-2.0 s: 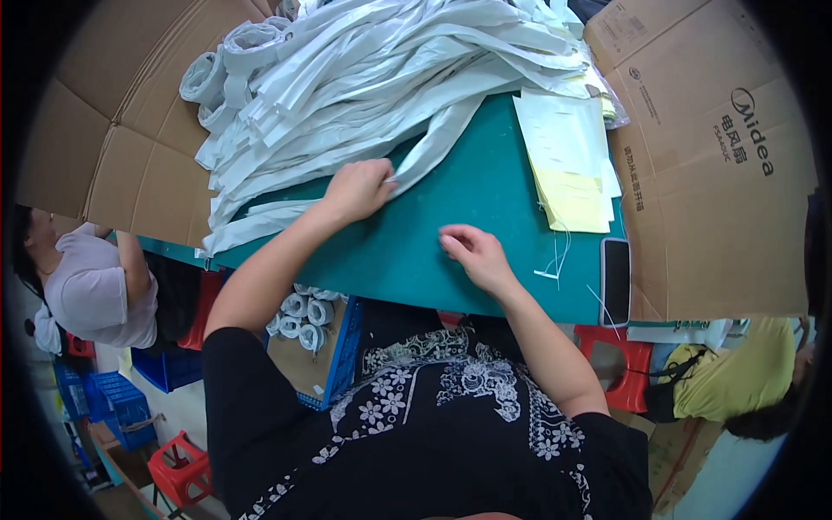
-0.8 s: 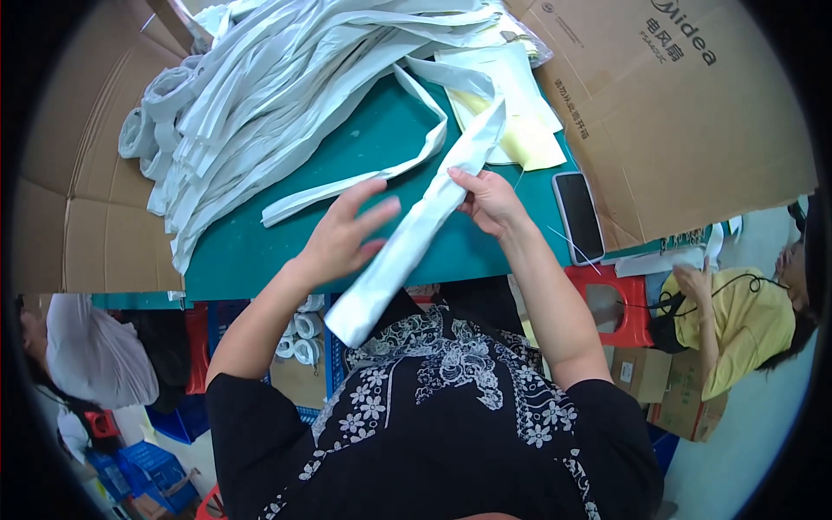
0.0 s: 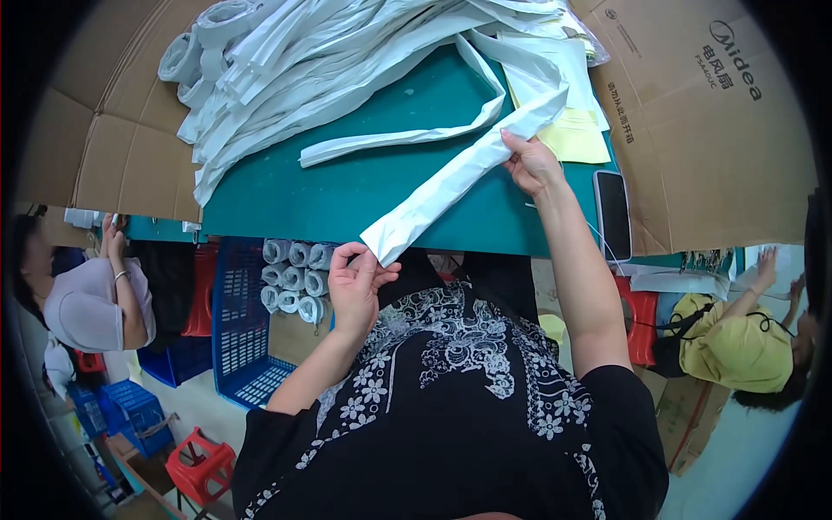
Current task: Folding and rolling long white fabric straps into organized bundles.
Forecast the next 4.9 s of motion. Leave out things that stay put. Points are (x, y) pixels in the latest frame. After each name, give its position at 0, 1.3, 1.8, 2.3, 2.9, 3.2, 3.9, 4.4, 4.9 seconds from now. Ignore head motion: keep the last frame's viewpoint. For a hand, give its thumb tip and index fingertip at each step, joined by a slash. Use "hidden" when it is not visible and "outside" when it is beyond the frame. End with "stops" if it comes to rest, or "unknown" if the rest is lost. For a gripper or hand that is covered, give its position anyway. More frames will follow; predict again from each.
long white wrapped strap: (468, 169) (471, 170) (474, 167) (476, 162) (481, 159) (368, 202) (409, 54) (478, 82) (484, 92)
left hand: (367, 255)/(364, 243) (385, 244)/(382, 238) (385, 243)/(381, 248) (397, 275)/(391, 275) (402, 277)/(436, 272) (188, 470)/(190, 479) (115, 292)/(117, 294) (286, 216)/(310, 229) (362, 206)/(367, 213)
right hand: (502, 128)/(501, 126) (496, 139)/(495, 138) (516, 117)/(502, 138) (506, 101)/(510, 128) (501, 108)/(485, 113) (488, 52)/(459, 46) outside (583, 8)/(582, 9) (587, 10)/(587, 12)

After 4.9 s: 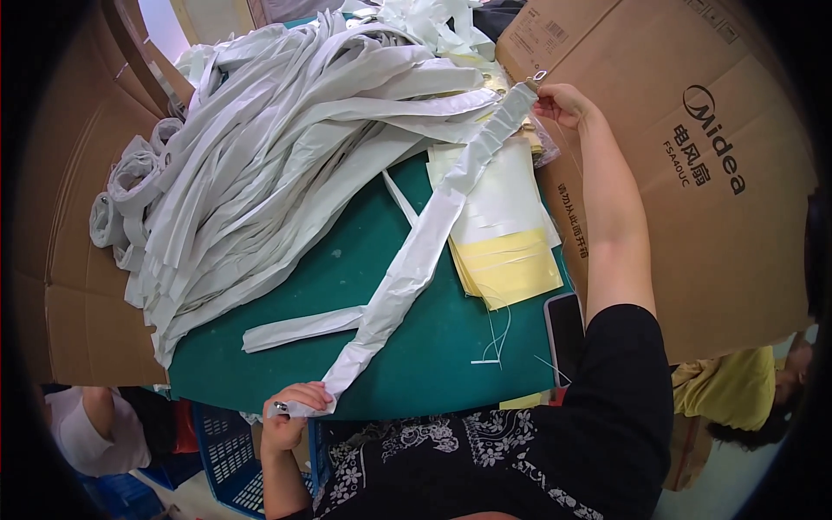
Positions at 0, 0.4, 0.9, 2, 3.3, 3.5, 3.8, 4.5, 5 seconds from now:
long white wrapped strap: (416, 257) (430, 254) (400, 237) (454, 283) (461, 309) (467, 314) (455, 312) (458, 299) (445, 340)
left hand: (311, 415)/(318, 410) (295, 409)/(308, 403) (235, 420)/(251, 419) (444, 371)/(446, 373) (452, 399)/(457, 374) (456, 402)/(453, 368) (457, 333)/(428, 288) (446, 367)/(453, 356) (441, 368)/(441, 356)
right hand: (533, 91)/(533, 94) (539, 116)/(536, 113) (545, 66)/(541, 60) (458, 336)/(443, 339) (461, 364)/(444, 348) (474, 364)/(460, 317) (454, 339)/(444, 320) (480, 305)/(460, 284) (452, 357)/(436, 317)

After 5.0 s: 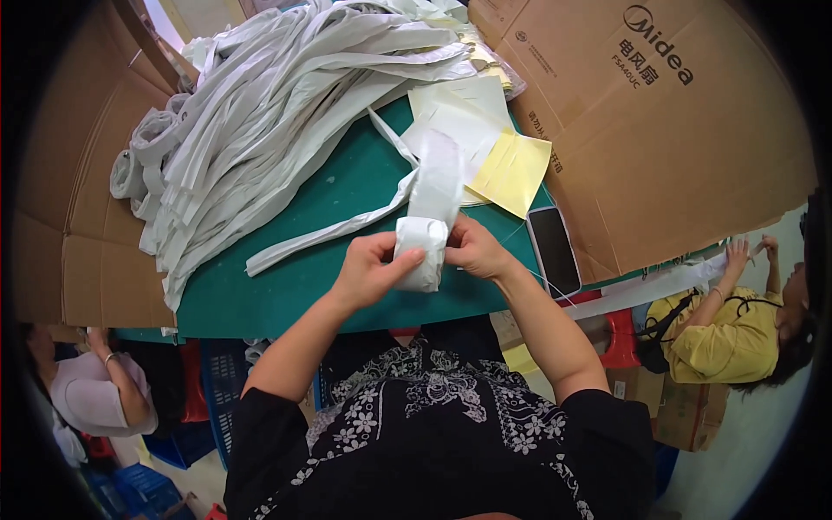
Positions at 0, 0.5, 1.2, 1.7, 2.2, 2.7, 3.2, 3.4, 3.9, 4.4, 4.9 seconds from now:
long white wrapped strap: (424, 234) (407, 276) (431, 286) (427, 238) (542, 148) (519, 147) (474, 141) (435, 175) (415, 205) (403, 204) (373, 229)
white adhesive label strip: hidden hidden hidden hidden hidden (480, 146) (381, 154) (419, 202) (416, 234) (410, 246) (381, 231)
left hand: (420, 254)/(421, 249) (426, 274)/(434, 268) (428, 270)/(441, 264) (420, 231)/(425, 215) (490, 145)/(475, 144) (485, 121)/(487, 124) (379, 170)/(383, 173) (428, 209)/(416, 223) (406, 241)/(398, 257) (401, 254)/(391, 234) (397, 286)/(390, 243)
right hand: (433, 254)/(417, 219) (443, 273)/(418, 237) (444, 255)/(411, 221) (435, 270)/(440, 250) (556, 171)/(545, 155) (526, 162)/(516, 155) (482, 164)/(488, 143) (452, 206)/(449, 184) (437, 224)/(431, 203) (419, 244)/(424, 225) (408, 267)/(406, 245)

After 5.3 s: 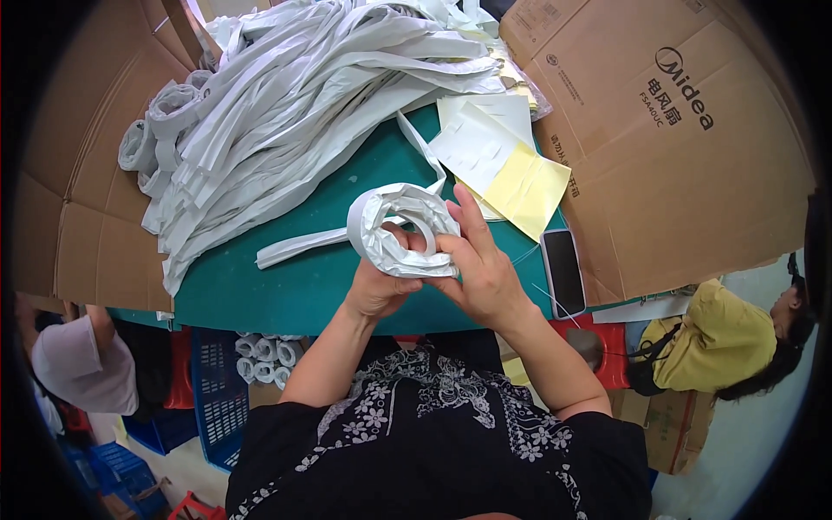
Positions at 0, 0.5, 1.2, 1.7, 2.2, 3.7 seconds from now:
long white wrapped strap: (400, 230) (417, 203) (420, 252) (424, 230) (458, 198) (227, 200)
white adhesive label strip: (421, 230) (416, 220) (436, 291) (437, 264) (442, 244) hidden
left hand: (418, 292)/(404, 243) (426, 248)/(407, 221) (419, 296)/(450, 295) (411, 314)/(415, 272) (426, 242)/(419, 230) (249, 235)/(235, 227)
right hand: (429, 272)/(436, 241) (443, 251)/(450, 239) (456, 303)/(446, 289) (447, 252)/(440, 263) (443, 242)/(452, 241) (379, 231)/(382, 202)

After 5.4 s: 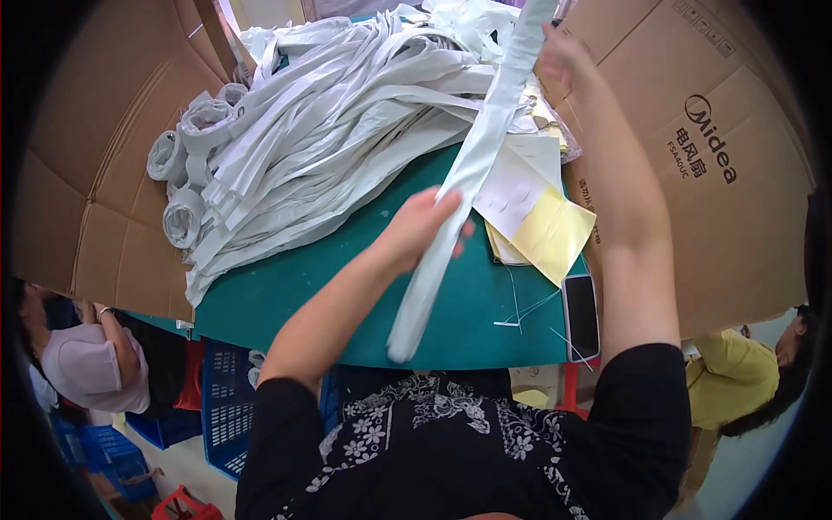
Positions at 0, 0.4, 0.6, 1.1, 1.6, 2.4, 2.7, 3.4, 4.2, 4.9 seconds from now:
long white wrapped strap: (471, 169) (486, 188) (485, 190) (480, 214) (484, 210) (478, 208) (468, 211) (492, 217) (493, 242) (491, 255)
left hand: (454, 207)/(462, 217) (462, 203)/(457, 180) (449, 292)/(478, 282) (445, 375)/(453, 370) (424, 336)/(422, 329) (420, 343)/(429, 337) (428, 377)/(439, 372) (462, 344)/(471, 333) (477, 288)/(466, 290) (459, 335)/(471, 316)
right hand: (545, 24)/(537, 43) (491, 230)/(474, 234) (483, 240)/(465, 240) (480, 229)/(463, 229) (475, 226)/(459, 225) (477, 218)/(461, 219) (474, 213)/(455, 214) (479, 251)/(463, 248) (489, 303)/(477, 296) (486, 308)/(466, 307)

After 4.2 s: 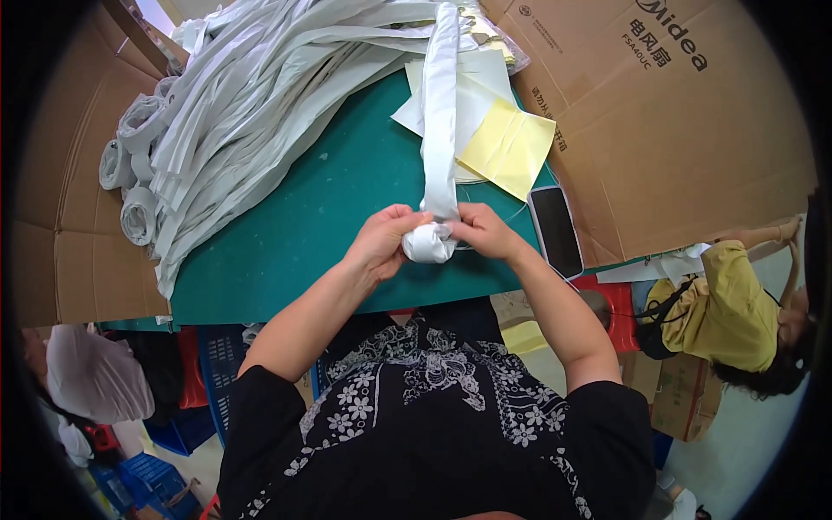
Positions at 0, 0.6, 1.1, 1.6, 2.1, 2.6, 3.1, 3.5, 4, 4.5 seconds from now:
long white wrapped strap: (439, 162) (439, 176) (435, 194) (434, 206) (430, 236) (421, 269) (451, 210) (521, 204) (519, 129) (513, 122)
left hand: (427, 214)/(416, 218) (418, 268)/(425, 245) (433, 268)/(432, 272) (431, 285)/(431, 258) (431, 252)/(436, 258) (427, 216)/(444, 226) (442, 188)/(451, 190) (467, 150)/(459, 169) (464, 137)/(453, 129) (429, 87)/(434, 93)
right hand: (446, 228)/(433, 224) (445, 236)/(424, 238) (437, 251)/(423, 229) (437, 233)/(422, 225) (432, 251)/(423, 223) (451, 216)/(426, 199) (454, 249)/(463, 218) (526, 219)/(521, 200) (521, 137)/(518, 124) (488, 149)/(496, 134)

